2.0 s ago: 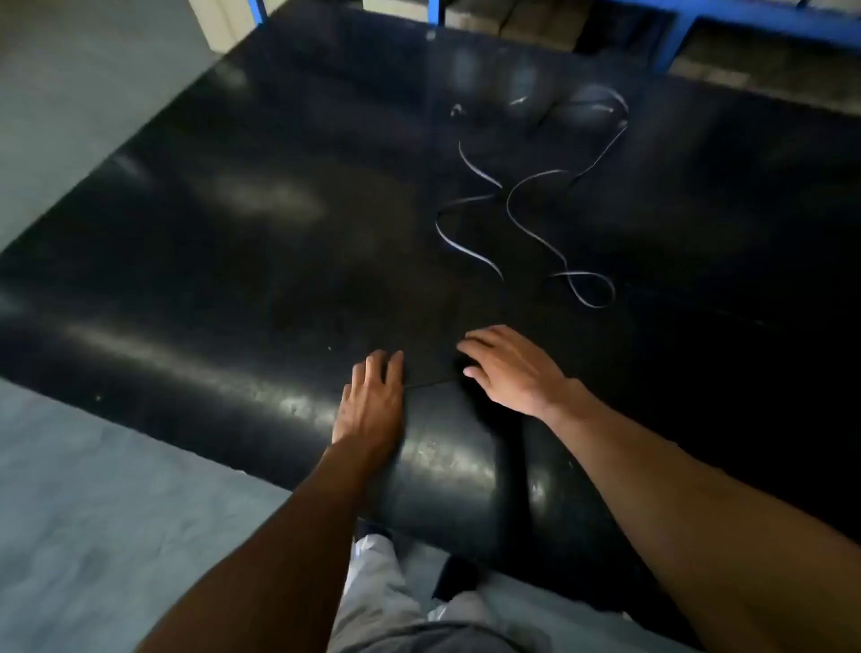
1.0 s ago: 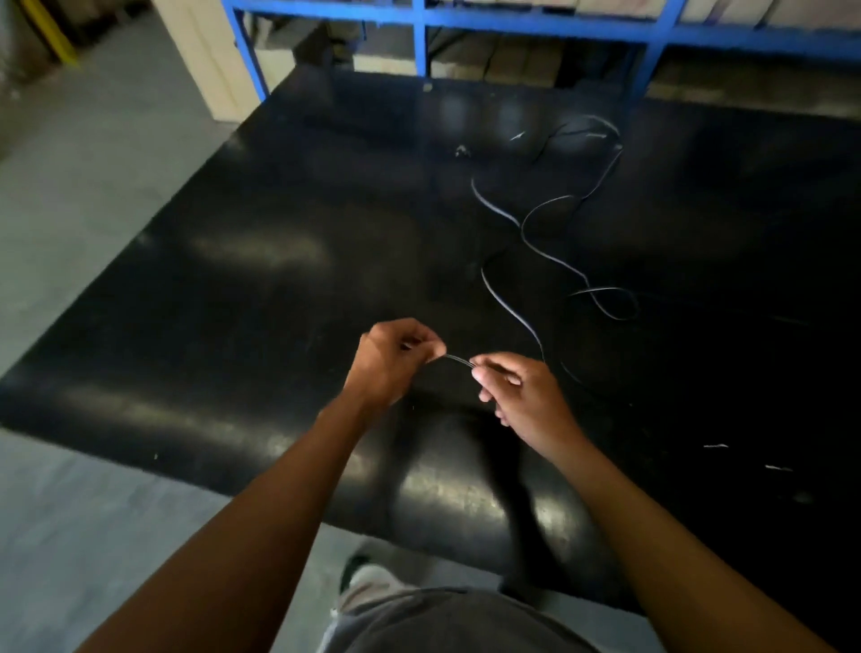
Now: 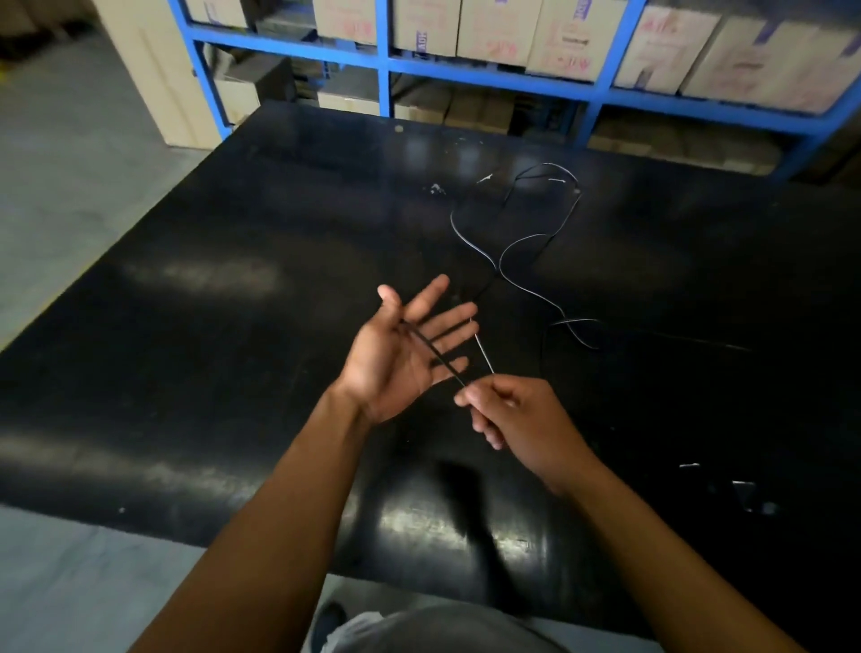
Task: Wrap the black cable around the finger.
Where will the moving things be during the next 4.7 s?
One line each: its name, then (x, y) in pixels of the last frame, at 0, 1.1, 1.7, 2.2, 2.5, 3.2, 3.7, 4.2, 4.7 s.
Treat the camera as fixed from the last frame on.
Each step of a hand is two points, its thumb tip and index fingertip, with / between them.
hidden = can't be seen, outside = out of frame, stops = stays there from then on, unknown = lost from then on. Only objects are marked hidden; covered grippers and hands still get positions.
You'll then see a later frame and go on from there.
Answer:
black cable: (504, 276) (472, 304) (459, 307) (456, 303) (415, 289) (424, 295) (428, 248) (470, 256) (450, 252)
left hand: (388, 285)/(447, 284) (352, 239)/(398, 238) (408, 277)/(471, 290) (420, 292)/(470, 310) (377, 244)/(419, 255) (347, 149)/(394, 156) (389, 128)/(466, 148) (446, 170)/(503, 196) (420, 187)/(468, 207)
right hand: (473, 388)/(460, 406) (445, 402)/(448, 424) (473, 284)/(477, 282) (489, 231)/(502, 235) (465, 227)/(479, 234) (443, 401)/(445, 422) (480, 250)/(477, 257) (509, 144)/(510, 151) (500, 141)/(517, 149)

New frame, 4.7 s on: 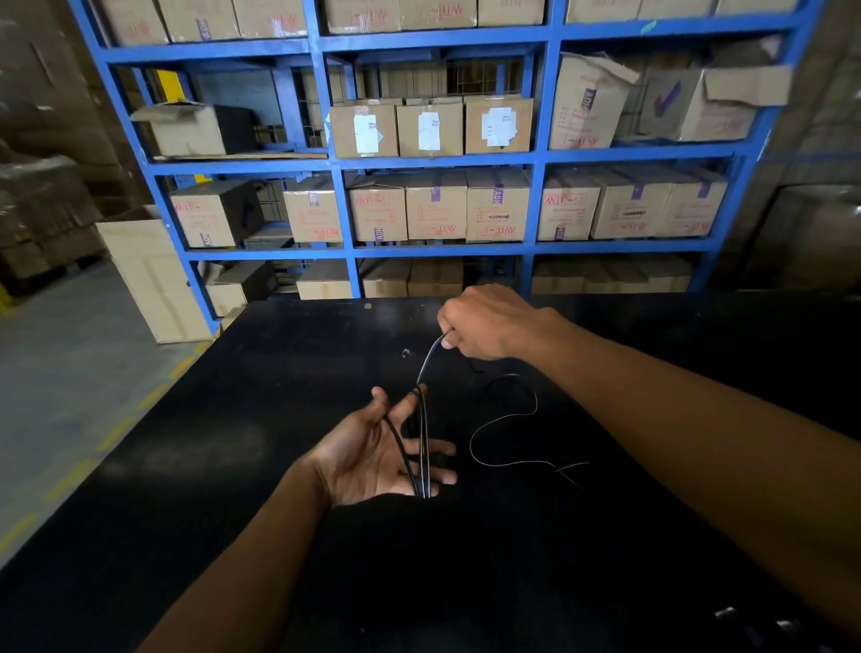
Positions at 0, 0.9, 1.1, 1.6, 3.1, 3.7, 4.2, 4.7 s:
black cable: (424, 424) (403, 418) (409, 411) (433, 447) (397, 421) (400, 402) (422, 408) (440, 442)
left hand: (385, 384)/(430, 390) (354, 361)/(394, 361) (358, 353)/(406, 351) (407, 373)/(468, 387) (351, 366)/(401, 375) (351, 334)/(396, 339) (389, 334)/(451, 346) (417, 372)/(469, 388)
right hand: (444, 340)/(459, 342) (429, 479)/(426, 494) (424, 500)/(429, 524) (468, 423)/(465, 422) (415, 410)/(423, 419) (415, 497)/(423, 521) (470, 430)/(468, 438) (460, 356)/(463, 356)

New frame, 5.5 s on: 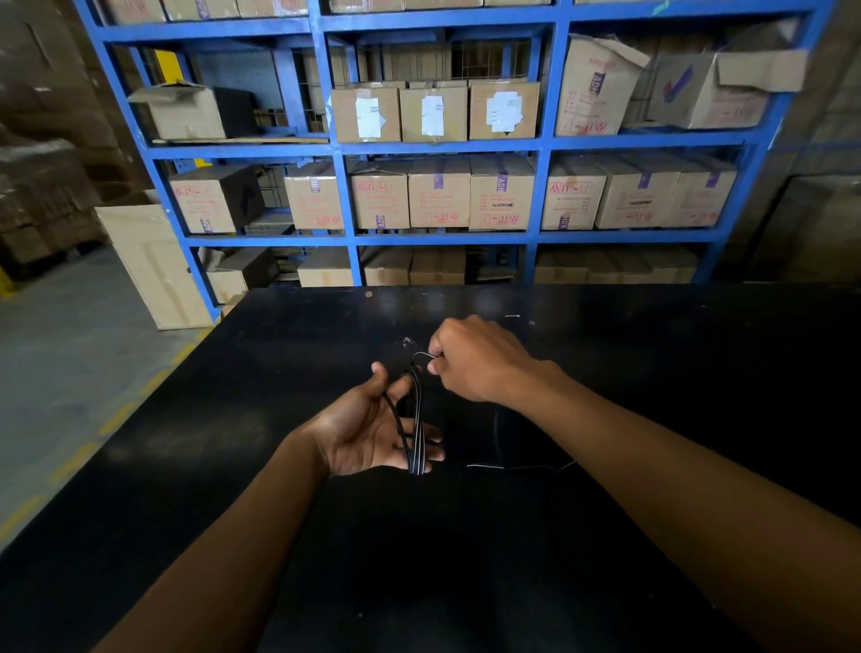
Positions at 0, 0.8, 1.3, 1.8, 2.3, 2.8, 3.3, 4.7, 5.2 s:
black cable: (417, 424) (397, 399) (406, 389) (414, 386) (441, 433) (422, 438) (398, 411) (424, 429) (430, 453)
left hand: (386, 361)/(433, 379) (351, 341)/(399, 352) (358, 326)/(415, 331) (380, 319)/(445, 326) (426, 359)/(487, 386) (397, 372)/(449, 391) (359, 355)/(411, 366) (406, 356)/(470, 384) (415, 376)/(471, 408)
right hand: (429, 365)/(435, 364) (414, 433)/(423, 441) (411, 484)/(419, 507) (454, 427)/(455, 426) (479, 337)/(484, 337) (456, 345)/(461, 341) (415, 418)/(429, 435) (464, 392)/(462, 382) (466, 346)/(471, 349)

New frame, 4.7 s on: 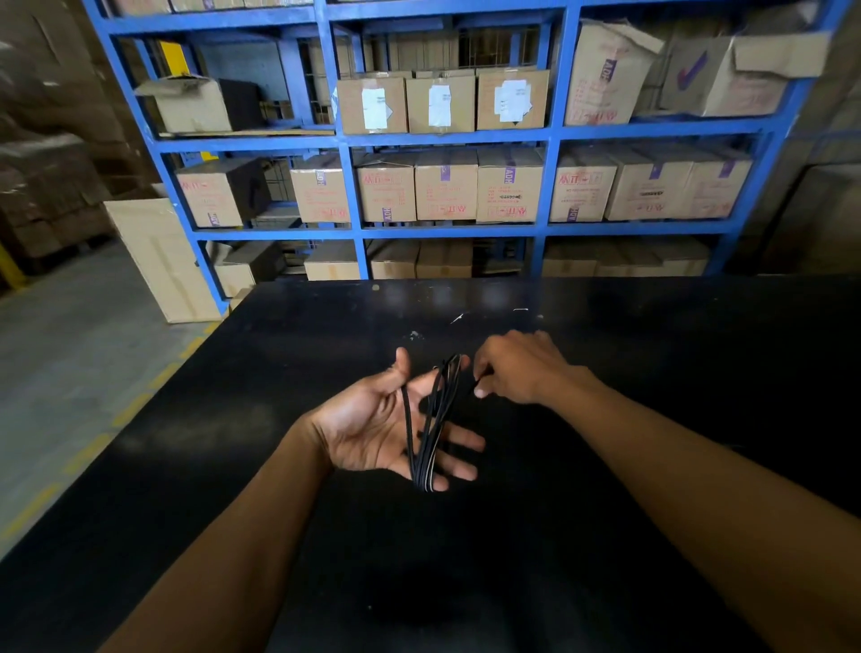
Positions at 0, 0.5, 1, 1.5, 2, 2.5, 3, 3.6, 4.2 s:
black cable: (433, 424) (439, 448) (428, 440) (422, 406) (421, 398) (424, 386) (460, 437) (445, 423) (427, 384)
left hand: (415, 350)/(481, 379) (425, 371)/(481, 403) (401, 374)/(453, 399) (387, 350)/(442, 370) (379, 340)/(429, 350) (385, 321)/(445, 328) (446, 359)/(512, 396) (414, 360)/(461, 382) (382, 340)/(425, 351)
right hand: (473, 387)/(472, 376) (476, 340)/(481, 343) (451, 353)/(467, 353) (441, 414)/(452, 428) (438, 479)/(444, 499) (452, 484)/(452, 498) (497, 366)/(493, 367) (478, 344)/(477, 338) (450, 435)/(441, 437)

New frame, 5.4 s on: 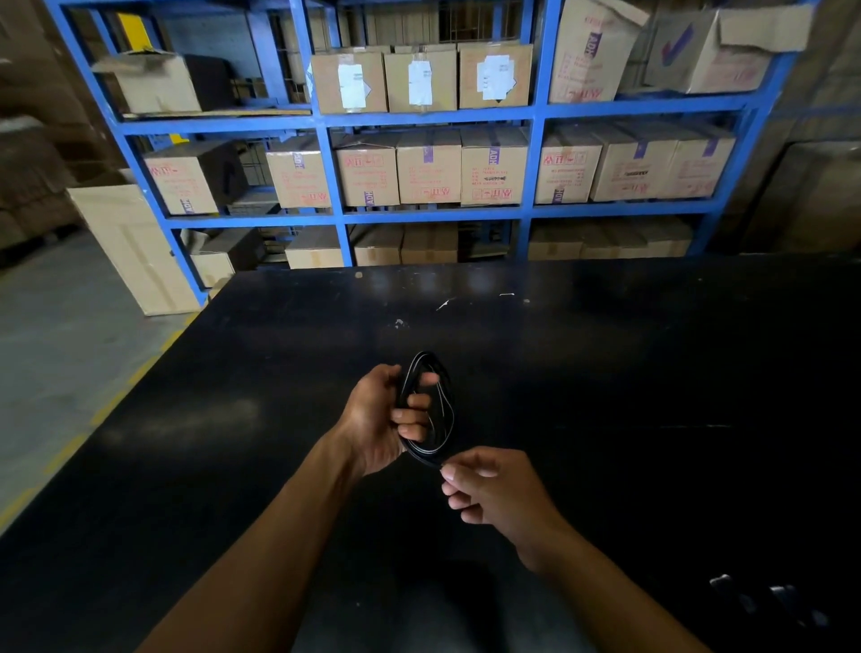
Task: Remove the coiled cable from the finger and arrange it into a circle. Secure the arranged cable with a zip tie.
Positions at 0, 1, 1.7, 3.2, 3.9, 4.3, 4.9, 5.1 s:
black cable: (426, 408) (460, 465) (454, 487) (462, 484) (472, 486) (497, 525) (669, 559) (697, 564)
left hand: (402, 372)/(437, 381) (471, 420)/(476, 436) (474, 438)/(480, 468) (478, 419)/(467, 451) (465, 425)/(488, 434) (493, 456)/(500, 482) (659, 494)/(669, 522) (672, 497)/(680, 529)
right hand: (446, 470)/(439, 474) (492, 435)/(487, 376) (495, 464)/(481, 407) (498, 422)/(485, 424) (500, 437)/(499, 428) (529, 482)/(523, 478) (722, 532)/(706, 531) (777, 607)/(770, 573)

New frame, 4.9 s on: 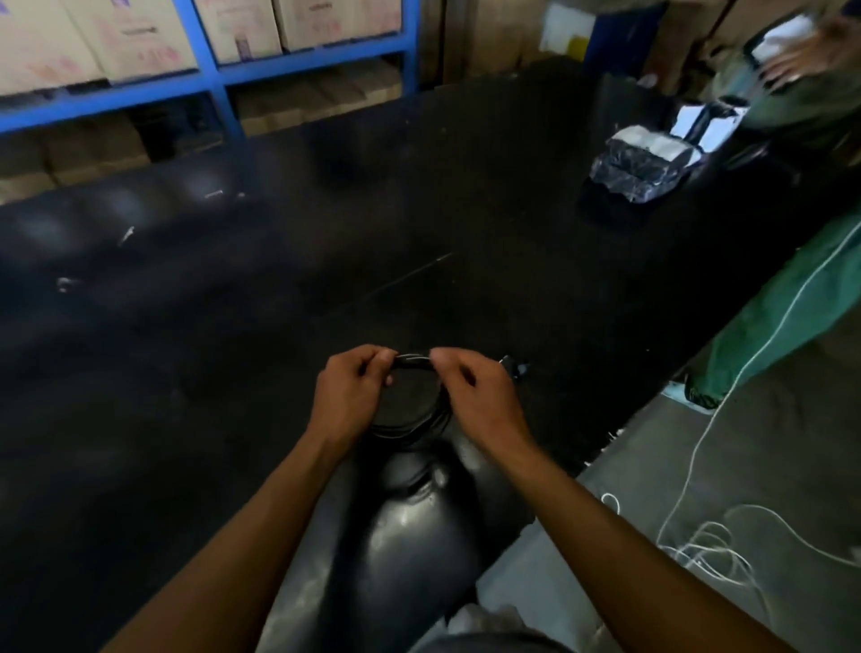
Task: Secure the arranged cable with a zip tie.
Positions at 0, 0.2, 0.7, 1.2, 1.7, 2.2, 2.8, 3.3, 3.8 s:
black cable: (408, 400) (433, 388) (444, 381) (437, 380) (435, 377) (453, 383) (445, 396) (445, 401) (450, 393)
small black cable tie clip: (470, 382) (470, 382) (478, 383) (467, 364) (441, 343) (445, 336) (443, 353) (442, 351) (459, 355)
left hand: (386, 350)/(398, 370) (403, 344)/(413, 369) (413, 340)/(425, 358) (410, 336)/(415, 350) (413, 326)/(418, 341) (431, 331)/(439, 343) (433, 352)/(437, 359) (428, 353)/(430, 360) (451, 363)/(451, 368)
right hand: (436, 356)/(430, 359) (494, 381)/(488, 359) (480, 384)/(478, 385) (474, 379)/(472, 358) (458, 362)/(455, 351) (467, 355)/(469, 350) (461, 345)/(454, 348) (457, 342)/(449, 340) (465, 355)/(465, 338)

